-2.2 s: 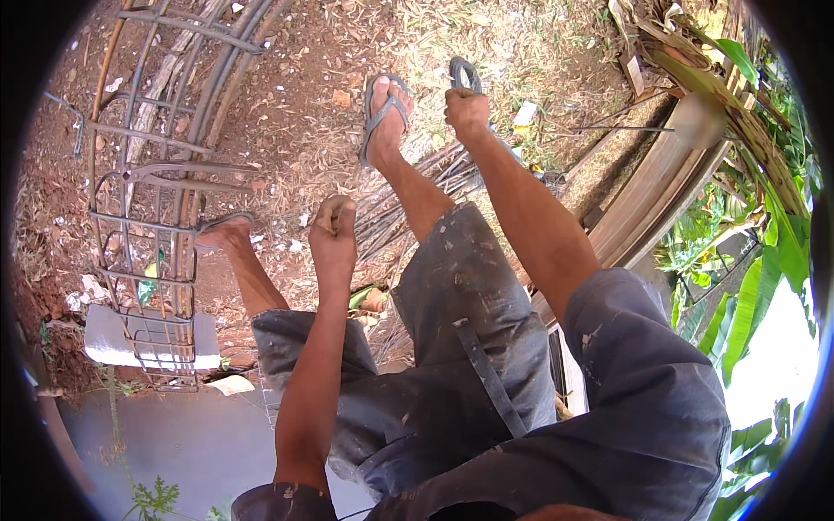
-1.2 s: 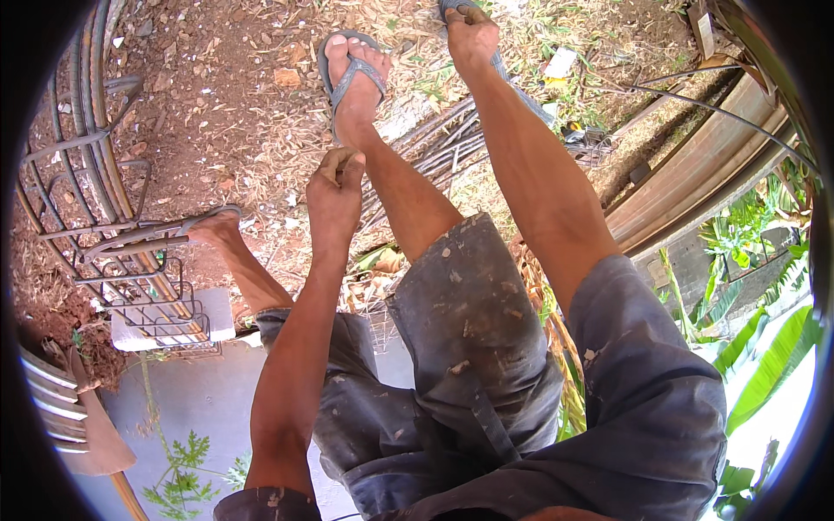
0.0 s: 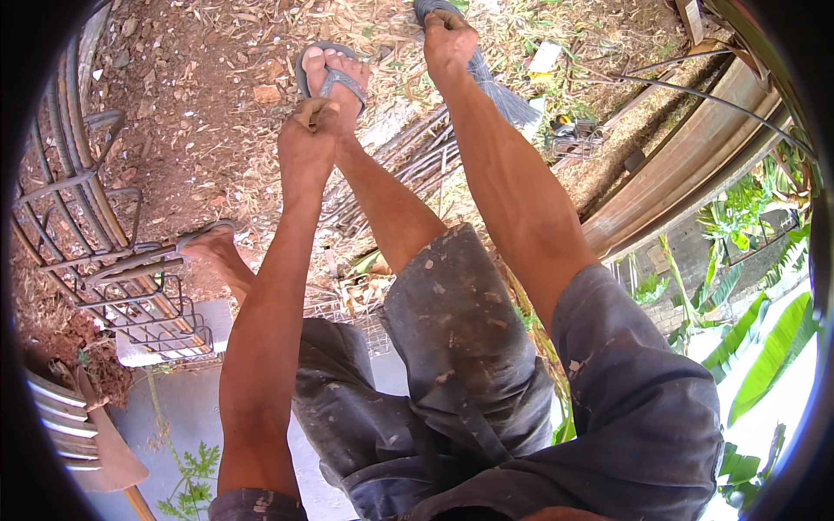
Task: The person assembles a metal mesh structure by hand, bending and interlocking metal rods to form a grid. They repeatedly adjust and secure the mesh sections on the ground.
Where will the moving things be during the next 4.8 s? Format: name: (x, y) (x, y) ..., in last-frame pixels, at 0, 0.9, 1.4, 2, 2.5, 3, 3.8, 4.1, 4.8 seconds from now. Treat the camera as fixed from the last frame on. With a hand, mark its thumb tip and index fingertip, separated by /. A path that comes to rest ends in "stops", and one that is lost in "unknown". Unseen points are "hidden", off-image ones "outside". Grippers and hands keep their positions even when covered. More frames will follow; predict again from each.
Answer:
bundle of dark tie wire: (480, 72) (492, 90) (492, 94) (488, 92) (476, 68) (478, 86) (469, 136) stops
thin strand of tie wire: hidden hidden hidden hidden hidden hidden (307, 491) outside outside
left hand: (333, 106)/(331, 103) (375, 33)/(370, 35) (436, 41)/(426, 32) (411, 40)/(400, 28) (413, 16)/outside (414, 51)/(407, 36) (239, 454)/(239, 439) (199, 507)/(190, 500) outside
right hand: (430, 17)/(432, 17) (444, 29)/(440, 37) (435, 47)/(434, 52) (435, 57)/(429, 61) (463, 54)/(454, 65) (180, 399)/(182, 358) (324, 511)/(325, 503) outside outside

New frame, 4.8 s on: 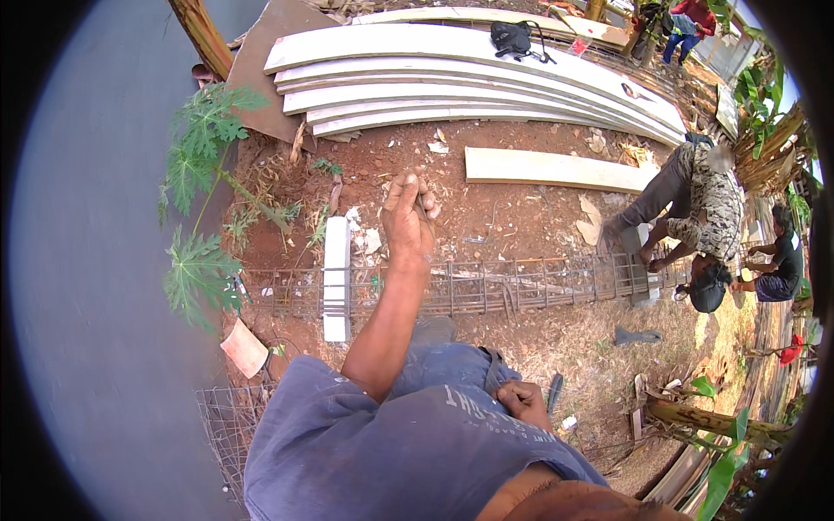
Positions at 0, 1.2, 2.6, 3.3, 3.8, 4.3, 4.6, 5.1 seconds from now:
thin strand of tie wire: (450, 293) hidden hidden hidden hidden (433, 294) (424, 280) (459, 344)
left hand: (413, 177)/(417, 171) (398, 213)/(404, 210) (461, 228)/(462, 206) (427, 282)/(429, 271) (391, 285)/(393, 277) (378, 205)/(401, 200) (370, 197)/(376, 189) (421, 315)/(428, 301)
right hand: (498, 391)/(493, 400) (491, 396)/(486, 400) (497, 415)/(502, 423) (550, 402)/(550, 399) (580, 321)/(579, 317) (464, 316)/(464, 307) (470, 354)/(472, 348) (488, 367)/(490, 361)

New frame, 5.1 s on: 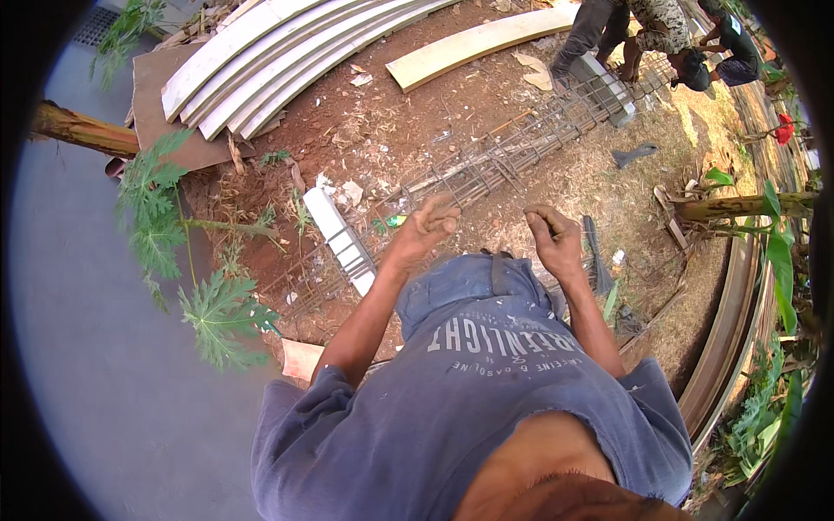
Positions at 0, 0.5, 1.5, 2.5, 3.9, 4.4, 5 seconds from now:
thin strand of tie wire: (493, 211) (454, 222) hidden hidden hidden hidden hidden
left hand: (443, 202)/(441, 191) (370, 126)/(380, 119) (321, 130)/(321, 128) (277, 135)/(280, 134) (256, 122)/(222, 131) (256, 164)/(256, 160) (366, 304)/(369, 296)
right hand: (531, 217)/(529, 212) (519, 267)/(513, 277) (563, 243)/(561, 240) (588, 237)/(581, 246) (585, 262)/(583, 264) (605, 228)/(606, 225) (654, 176)/(647, 171)

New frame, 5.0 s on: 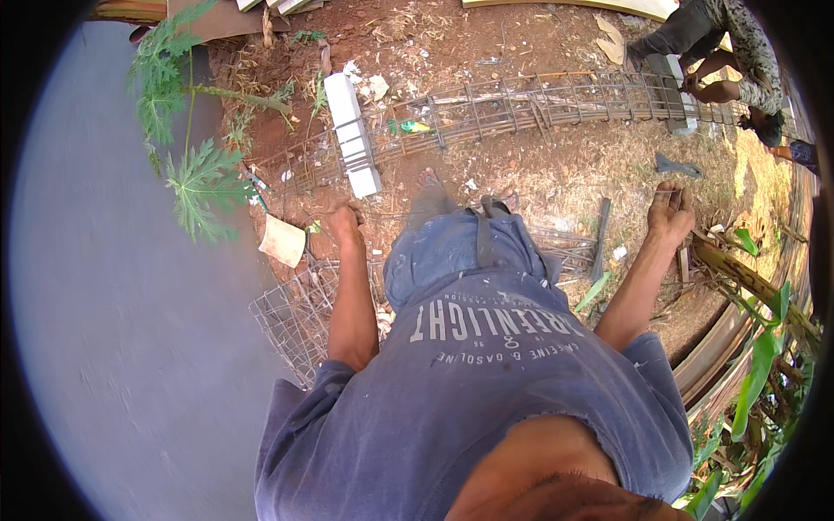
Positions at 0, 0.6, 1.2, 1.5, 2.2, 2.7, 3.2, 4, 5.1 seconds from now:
thin strand of tie wire: hidden (470, 144) (365, 158) (384, 158) (418, 169) (457, 158) (462, 134) (483, 122) (507, 118)
left hand: (342, 205)/(347, 197) (408, 104)/(430, 102) (323, 88)/(334, 92) (373, 119)/(384, 130) (424, 153)/(423, 155) (454, 138)/(450, 141) (461, 125)/(458, 127) (481, 116)/(479, 119) (504, 101)/(496, 100)
right hand: (683, 192)/(678, 182) (497, 149)/(493, 147) (407, 220)/(413, 235) (387, 179)/(391, 176) (424, 184)/(420, 174) (461, 169)/(461, 164) (519, 147)/(517, 143) (519, 120)/(538, 116) (512, 112)/(508, 108)

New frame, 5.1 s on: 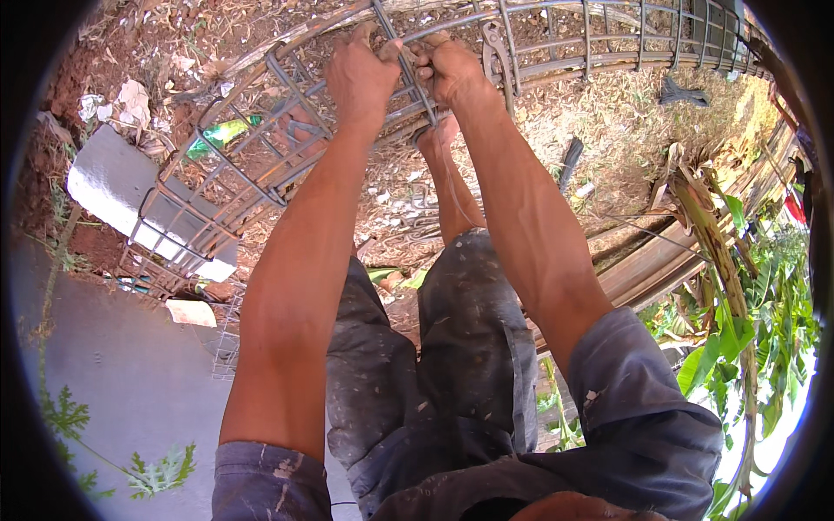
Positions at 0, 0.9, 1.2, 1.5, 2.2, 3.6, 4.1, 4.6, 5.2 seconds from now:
thin strand of tie wire: (414, 72) (404, 53) (395, 62) (396, 68) (395, 57) (352, 76) (424, 55) (428, 52) hidden
rusty long-handled pincers: (496, 59) (496, 59) (496, 59) (496, 59) (496, 59) (497, 66) (498, 65) (476, 38) (488, 77)
left hand: (403, 40)/(380, 31) (398, 46)/(394, 39) (367, 97)/(390, 79) (378, 72)/(382, 42) (392, 39)/(372, 15) (350, 71)/(348, 51) (424, 58)/(437, 60) (436, 51)/(441, 50) (466, 48)/(484, 50)
right hand: (425, 43)/(414, 37) (414, 67)/(399, 55) (401, 59)/(399, 58) (401, 56)/(415, 58) (398, 54)/(412, 57) (483, 100)/(514, 77) (525, 97)/(520, 72) (539, 51)/(475, 28) (492, 137)/(513, 104)

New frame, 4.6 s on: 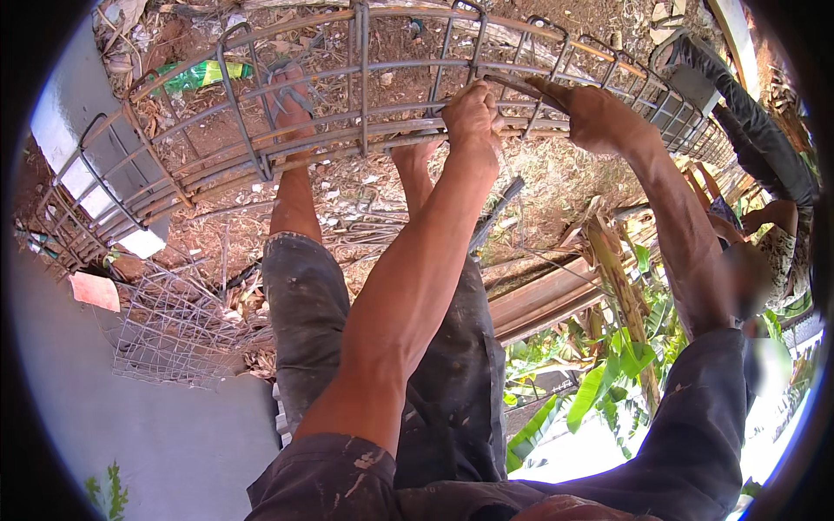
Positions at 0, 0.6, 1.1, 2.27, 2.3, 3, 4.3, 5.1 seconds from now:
thin strand of tie wire: (476, 78) hidden hidden hidden hidden hidden (289, 194) (296, 86)
rusty long-handled pincers: (532, 89) (527, 123) (489, 119) (505, 101) (503, 100) (496, 139) (456, 89) (456, 89)
left hand: (484, 80)/(487, 81) (513, 90)/(525, 98) (510, 97)/(489, 106) (519, 97)/(511, 112) (519, 97)/(510, 112) (462, 156)/(457, 159) (250, 163)/(271, 170) (308, 100)/(289, 87)
right hand: (579, 122)/(534, 80) (526, 174)/(533, 150) (471, 185)/(468, 179) (524, 185)/(535, 176) (524, 190)/(533, 176) (509, 188)/(473, 178) (309, 204)/(303, 202) (310, 54)/(322, 53)

